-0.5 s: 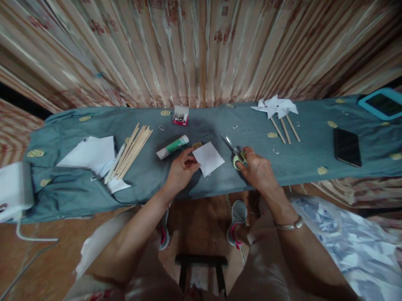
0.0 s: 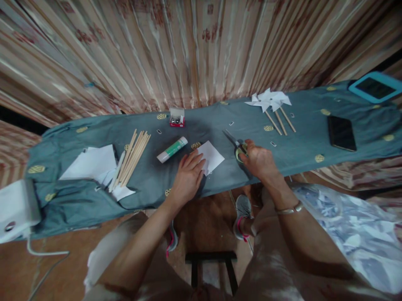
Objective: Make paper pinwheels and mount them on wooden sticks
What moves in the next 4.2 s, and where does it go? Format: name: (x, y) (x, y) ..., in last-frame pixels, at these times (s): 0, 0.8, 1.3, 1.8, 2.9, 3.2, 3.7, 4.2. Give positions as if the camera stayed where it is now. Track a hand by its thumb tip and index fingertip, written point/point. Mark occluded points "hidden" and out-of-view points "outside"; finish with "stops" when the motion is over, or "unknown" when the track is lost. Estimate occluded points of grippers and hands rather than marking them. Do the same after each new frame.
green and white glue stick: (173, 149) (172, 148) (183, 142) (205, 134) (207, 142) (204, 144) (197, 143) (196, 144)
white glue stick cap: (161, 158) (162, 157) (175, 159) (173, 157) (170, 158) stops
left hand: (202, 170)/(207, 162) (171, 157)/(166, 146) (183, 153)/(187, 155) (181, 152)/(182, 150) (211, 180)/(212, 166) stops
right hand: (241, 154)/(247, 143) (215, 153)/(212, 150) (192, 158)/(192, 154) (215, 135)/(209, 142) (209, 152)/(213, 153) (208, 154)/(213, 153) (202, 153)/(211, 154) (202, 153)/(210, 154)

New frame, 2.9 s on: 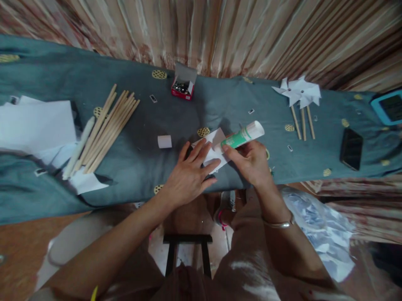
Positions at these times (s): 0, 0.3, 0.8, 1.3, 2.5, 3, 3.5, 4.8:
green and white glue stick: (242, 137) (237, 138) (232, 134) (231, 133) (229, 139) (233, 140) (237, 137) (233, 134)
right hand: (222, 146)/(225, 147) (219, 147)/(224, 147) (214, 146)/(223, 147) (213, 145)/(222, 147) (213, 153)/(221, 151) (216, 153)/(222, 152) (221, 146)/(225, 147) (216, 148)/(223, 149)

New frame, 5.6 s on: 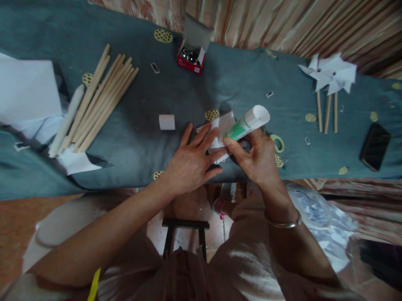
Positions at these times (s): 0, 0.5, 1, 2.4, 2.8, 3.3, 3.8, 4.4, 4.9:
green and white glue stick: (246, 125) (242, 123) (240, 120) (250, 121) (247, 123) (277, 114) (271, 120) (241, 126) (240, 128)
white glue stick cap: (167, 122) (167, 122) (167, 122) (167, 122) (167, 122) (167, 122) (166, 123) (200, 133) (201, 135)
left hand: (220, 170)/(227, 149) (220, 171)/(226, 150) (220, 171)/(225, 151) (220, 171)/(228, 150) (219, 171)/(229, 150) (220, 170)/(227, 147) (174, 130)/(175, 113) (206, 141)/(205, 127) (208, 144)/(207, 125)
right hand: (224, 140)/(232, 140) (220, 140)/(229, 139) (219, 136)/(227, 133) (227, 137)/(233, 134) (223, 138)/(228, 137) (264, 114)/(251, 121) (276, 112)/(257, 119) (250, 124)/(244, 124) (245, 127)/(238, 128)

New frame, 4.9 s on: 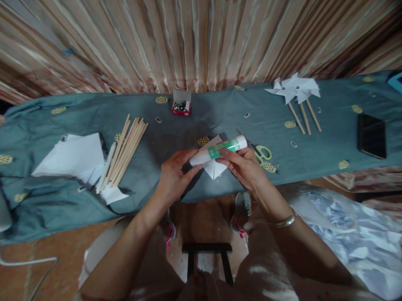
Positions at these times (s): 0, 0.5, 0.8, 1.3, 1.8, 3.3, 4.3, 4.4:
white paper square with diagonal slits: (214, 164) (214, 164) (214, 164) (214, 164) (217, 156) (219, 165) stops
green and white glue stick: (222, 150) (217, 152) (212, 156) (174, 145) stops
white glue stick cap: (195, 160) (195, 161) (192, 165) (159, 155) stops
left hand: (202, 165)/(199, 152) (202, 165)/(200, 153) (203, 167)/(201, 155) (170, 154)/(168, 145) (208, 173)/(213, 169) (215, 186)/(220, 184) (217, 183)/(220, 181) (217, 183)/(221, 180)
right hand: (220, 151)/(220, 150) (213, 154)/(214, 154) (206, 159)/(207, 159) (226, 159)/(222, 158) (231, 170)/(221, 165) (221, 182)/(221, 184) stops

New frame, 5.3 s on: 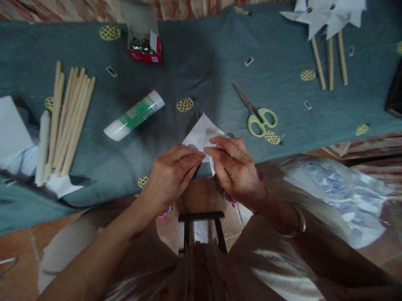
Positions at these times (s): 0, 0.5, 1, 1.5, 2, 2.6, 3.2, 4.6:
white paper square with diagonal slits: (203, 140) (203, 141) (205, 143) (201, 138) (200, 139) (203, 145) (202, 144) (196, 144)
left hand: (200, 163)/(205, 159) (202, 166)/(206, 160) (202, 164)/(205, 159) (201, 165)/(203, 156) (204, 165)/(205, 161) (202, 173)/(200, 172) (206, 176)/(213, 170) (203, 174)/(207, 171)
right hand: (217, 161)/(200, 154) (214, 163)/(198, 156) (229, 150)/(214, 139) (228, 151)/(216, 137) (223, 157)/(212, 144) (218, 166)/(213, 165) (210, 159)/(207, 160) (206, 151)/(204, 158)

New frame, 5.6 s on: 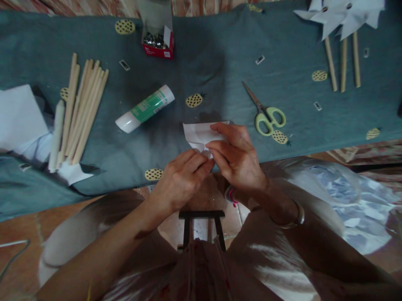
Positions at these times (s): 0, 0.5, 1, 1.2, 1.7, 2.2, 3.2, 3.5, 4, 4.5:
white paper square with diagonal slits: (203, 140) (203, 139) (205, 138) (206, 140) (200, 133) (200, 130) (206, 143) (206, 141) (204, 141) (202, 138)
left hand: (210, 168)/(212, 165) (210, 168)/(212, 166) (209, 167)/(212, 165) (209, 167)/(211, 165) (183, 150)/(188, 149) (209, 160)/(207, 154) (197, 168)/(202, 166) (201, 170)/(207, 165) (202, 166)/(203, 165) (203, 167)/(210, 158)
right hand: (214, 151)/(206, 153) (213, 156)/(203, 151) (223, 156)/(206, 149) (231, 144)/(213, 130) (230, 138)/(216, 126) (228, 136)/(215, 120) (226, 160)/(219, 160) (219, 163)/(214, 166) (214, 158)/(213, 161) (213, 151)/(210, 155)

